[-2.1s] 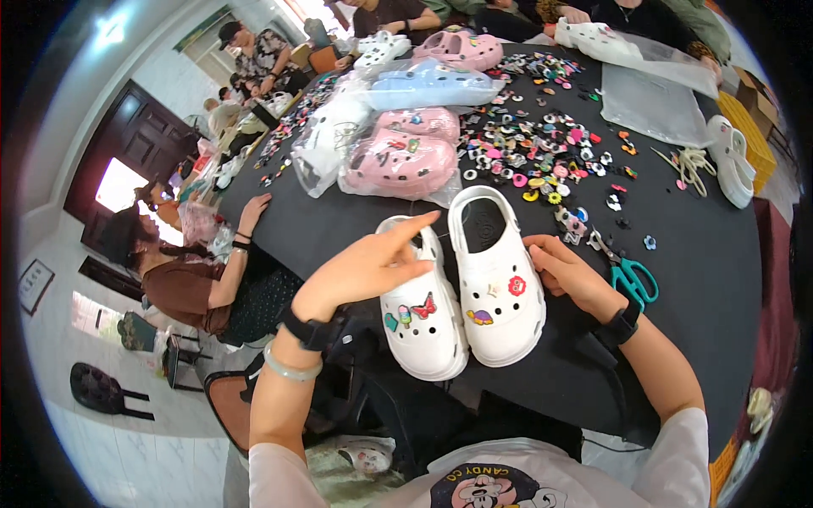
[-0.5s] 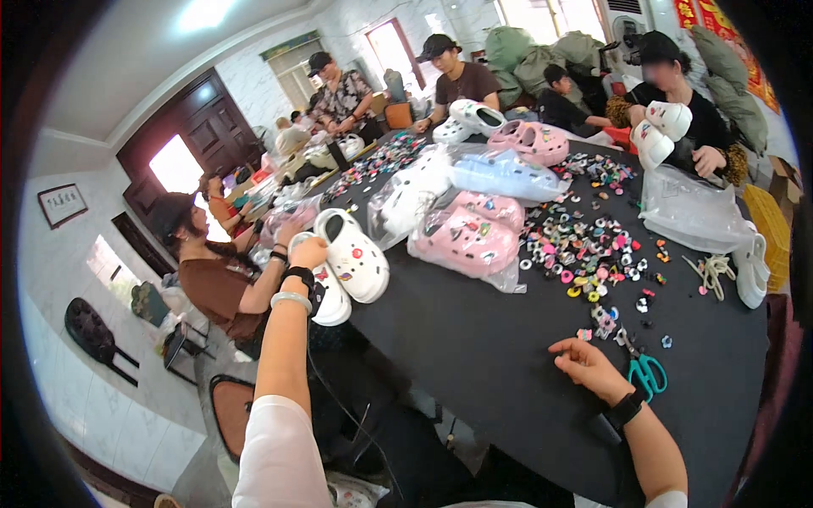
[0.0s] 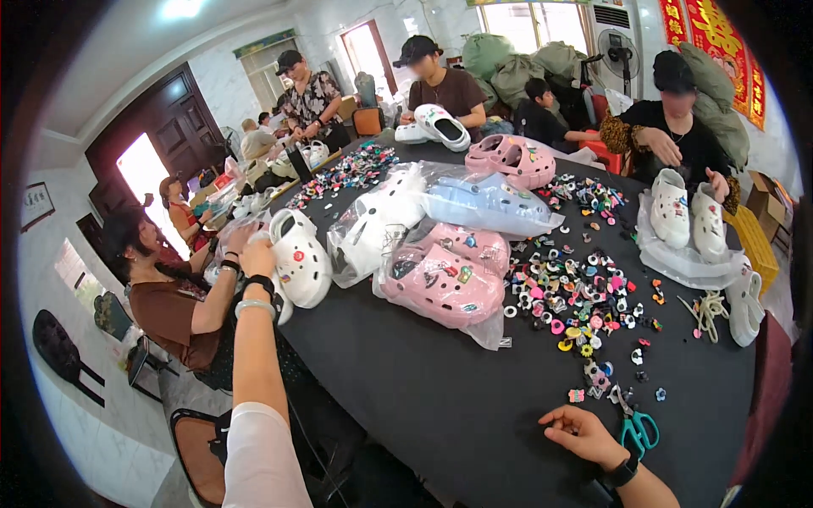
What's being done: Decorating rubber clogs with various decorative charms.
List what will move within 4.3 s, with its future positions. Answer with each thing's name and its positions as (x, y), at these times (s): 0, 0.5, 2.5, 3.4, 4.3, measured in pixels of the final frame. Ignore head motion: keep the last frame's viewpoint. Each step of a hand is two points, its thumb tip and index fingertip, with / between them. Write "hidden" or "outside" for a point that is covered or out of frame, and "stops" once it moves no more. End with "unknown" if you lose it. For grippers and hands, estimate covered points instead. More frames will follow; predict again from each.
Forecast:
white clog with butterfly charm: (277, 286) (270, 256) (267, 273) stops
white clog with red car charm: (367, 229) (367, 229) (410, 422) (431, 443) (447, 452)
white clog with blue and yellow charms: (394, 220) (394, 220) (482, 419) (497, 405) (506, 402)
clear plastic bag with barcode: (376, 226) (376, 226) (442, 435) (469, 442) (476, 443)
left hand: (268, 249)/(271, 247) (295, 278)/(268, 257) (490, 497)/(476, 487) (393, 451)/(376, 425) (384, 444)/(393, 425)
right hand: (546, 434)/(541, 424) (549, 436)/(545, 426) (615, 365)/(600, 348) (522, 495)/(502, 477) (526, 504)/(509, 488)

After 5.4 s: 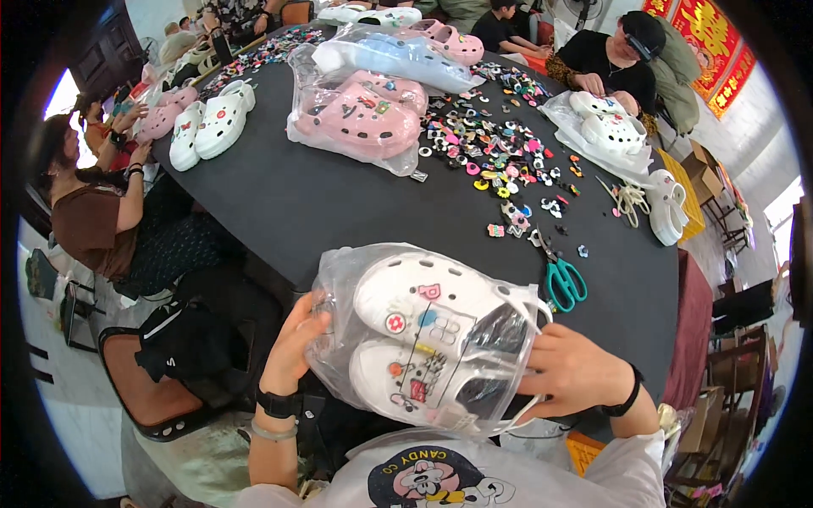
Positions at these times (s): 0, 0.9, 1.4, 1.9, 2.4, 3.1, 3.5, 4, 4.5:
white clog with red car charm: (429, 385) (449, 358) (435, 325) (422, 389) (379, 263) stops
white clog with blue and yellow charms: (442, 302) (465, 266) (458, 246) (439, 293) (418, 202) stops
clear plastic bag with barcode: (419, 340) (341, 304) (338, 259) (261, 269) (213, 297) (256, 422) (305, 381) (370, 336) (311, 344)
small pale pink charm: hidden (439, 377) (418, 330) (420, 425) (358, 270) stops
black, white and pink charm: hidden hidden hidden (374, 408) (337, 249) stops
orange ball charm: (395, 368) (401, 319) (385, 338) (367, 359) (345, 217) stops
left hand: (315, 305)/(330, 297) (218, 289)/(242, 269) (293, 289)/(307, 295) (199, 301)/(206, 287) (177, 352)/(170, 335) (213, 393)/(182, 373) (232, 362)/(276, 334) (394, 382)/(388, 336) (290, 353)/(310, 320)
right hand: (520, 409)/(527, 388) (517, 343)/(546, 346) (506, 322)/(543, 330) (521, 354)/(553, 358) (455, 276)/(448, 262) (364, 465)/(300, 369) (408, 477)/(393, 465) (403, 351)/(381, 326) (370, 426)/(365, 400)

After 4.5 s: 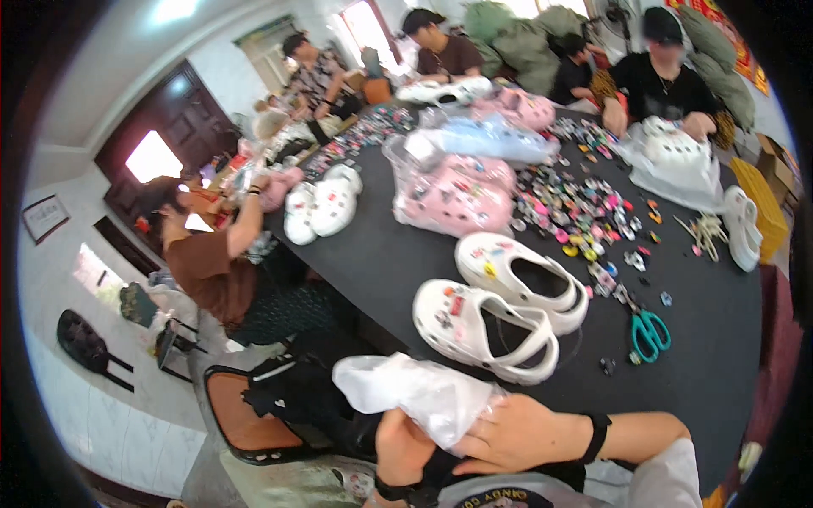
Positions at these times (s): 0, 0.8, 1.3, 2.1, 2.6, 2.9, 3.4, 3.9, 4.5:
white clog with red car charm: (479, 330) (479, 330) (479, 330) (479, 330) (479, 330) (479, 330) (479, 330) (479, 330) (538, 305)
white clog with blue and yellow charms: (518, 277) (518, 277) (518, 277) (518, 277) (518, 277) (518, 277) (518, 277) (504, 283) (453, 332)
clear plastic bag with barcode: (419, 394) (414, 418) (561, 284) (557, 285) (542, 265) (529, 265) (516, 271) (533, 267) (460, 256)
black, white and pink charm: (442, 319) (442, 319) (442, 319) (442, 319) (442, 319) (442, 319) hidden hidden (565, 312)
black and white checkered charm: (463, 289) (463, 289) hidden hidden hidden hidden hidden hidden (526, 307)
orange ball charm: (450, 291) (450, 291) (450, 291) (450, 291) (450, 291) (450, 291) hidden hidden (542, 330)
left hand: (401, 400)/(420, 376) (423, 423)/(416, 390) (517, 387)/(516, 351) (533, 394)/(536, 366) (533, 397)/(537, 373) (526, 394)/(529, 368) (453, 323)/(464, 291) (487, 293)/(488, 290) (473, 289)/(461, 298)
right hand: (460, 461)/(459, 440) (472, 468)/(437, 431) (601, 268)/(557, 257) (559, 275)/(531, 264) (528, 260)/(521, 243) (522, 261)/(510, 244) (518, 289)/(491, 259) (610, 323)/(595, 271) (592, 318)/(581, 285)

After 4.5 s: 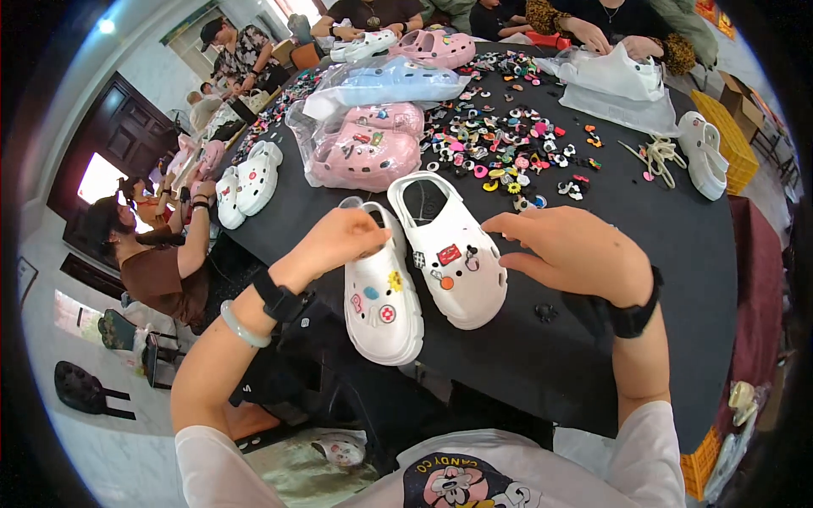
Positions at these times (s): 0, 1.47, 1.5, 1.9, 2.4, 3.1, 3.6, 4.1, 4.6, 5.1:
clear plastic bag with barcode: (360, 211) (365, 243) (365, 243) (364, 242) (364, 242) (363, 241) (364, 239) (355, 237) stops
small pale pink charm: hidden (468, 254) (467, 253) (460, 244) (492, 212) hidden hidden hidden hidden hidden
black, white and pink charm: (473, 259) (473, 281) (473, 281) (473, 281) (473, 281) (475, 278) (480, 266) (472, 270) (493, 225) hidden
orange ball charm: (446, 282) (438, 298) stops
left hand: (383, 243)/(373, 255) (405, 365)/(356, 299) (405, 365)/(356, 299) (406, 364)/(356, 299) (404, 363)/(355, 298) (405, 361)/(355, 297) (405, 360)/(355, 294) (467, 370)/(462, 331) (461, 367)/(461, 330) (454, 360)/(461, 329)
right hand: (510, 262)/(493, 225) (468, 264)/(465, 248) (466, 264)/(464, 248) (466, 249)/(464, 240) (497, 202)/(496, 210) (468, 295)/(500, 278) (483, 275)/(496, 276) (478, 283)/(487, 281) (498, 220)/(505, 243) (434, 274)/(414, 257)

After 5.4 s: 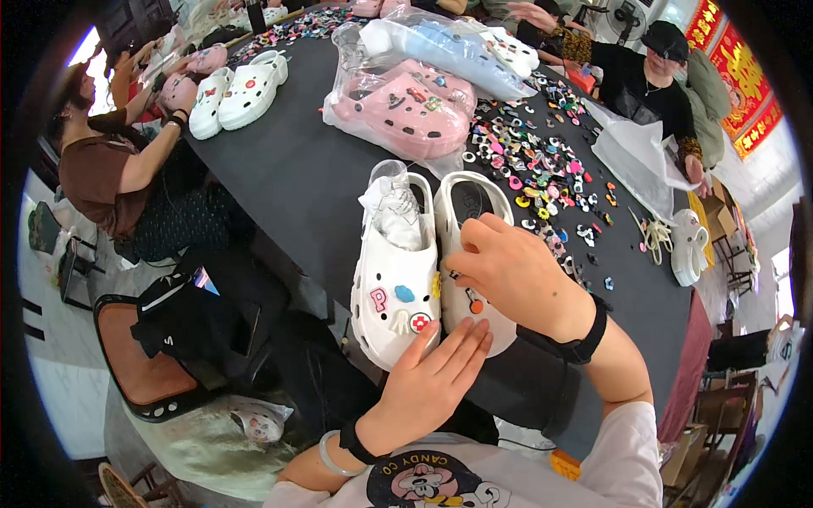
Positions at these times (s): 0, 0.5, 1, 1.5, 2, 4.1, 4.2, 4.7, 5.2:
black and white checkered charm: (455, 273) (468, 290) (477, 283) (605, 251) hidden hidden hidden hidden hidden
orange ball charm: (476, 306) (476, 306) (476, 306) (476, 306) (476, 306) (475, 313) (475, 312) (497, 262) (494, 261)
left hand: (465, 377)/(483, 339) (471, 375)/(485, 340) (475, 365)/(482, 344) (482, 364)/(491, 341) (464, 356)/(476, 328) (457, 365)/(470, 345) stops
right hand: (466, 283)/(457, 267) (483, 296)/(473, 292) (494, 307)/(485, 297) (598, 257)/(613, 241) (524, 286)/(521, 248) (485, 344)/(485, 332) (484, 341)/(486, 326) (499, 266)/(494, 258) (487, 264)/(486, 234)

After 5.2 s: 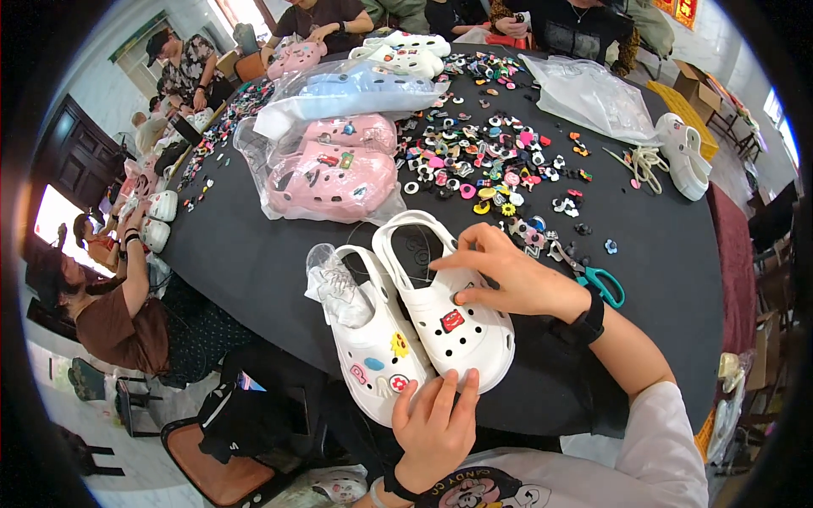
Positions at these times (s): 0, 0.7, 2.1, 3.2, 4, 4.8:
orange ball charm: (460, 297) (464, 291) (473, 288) (480, 294) (475, 284) (475, 284)
pink and teal square charm: hidden hidden hidden hidden (508, 260) (474, 337)
left hand: (468, 401)/(471, 376) (467, 397)/(467, 370) (468, 392)/(466, 365) (472, 399)/(471, 370) (464, 399)/(462, 368) (465, 390)/(448, 361)
right hand: (458, 300)/(443, 272) (475, 298)/(452, 280) (471, 294)/(448, 275) (481, 305)/(466, 282) (513, 262)/(507, 248) (492, 338)/(476, 325)

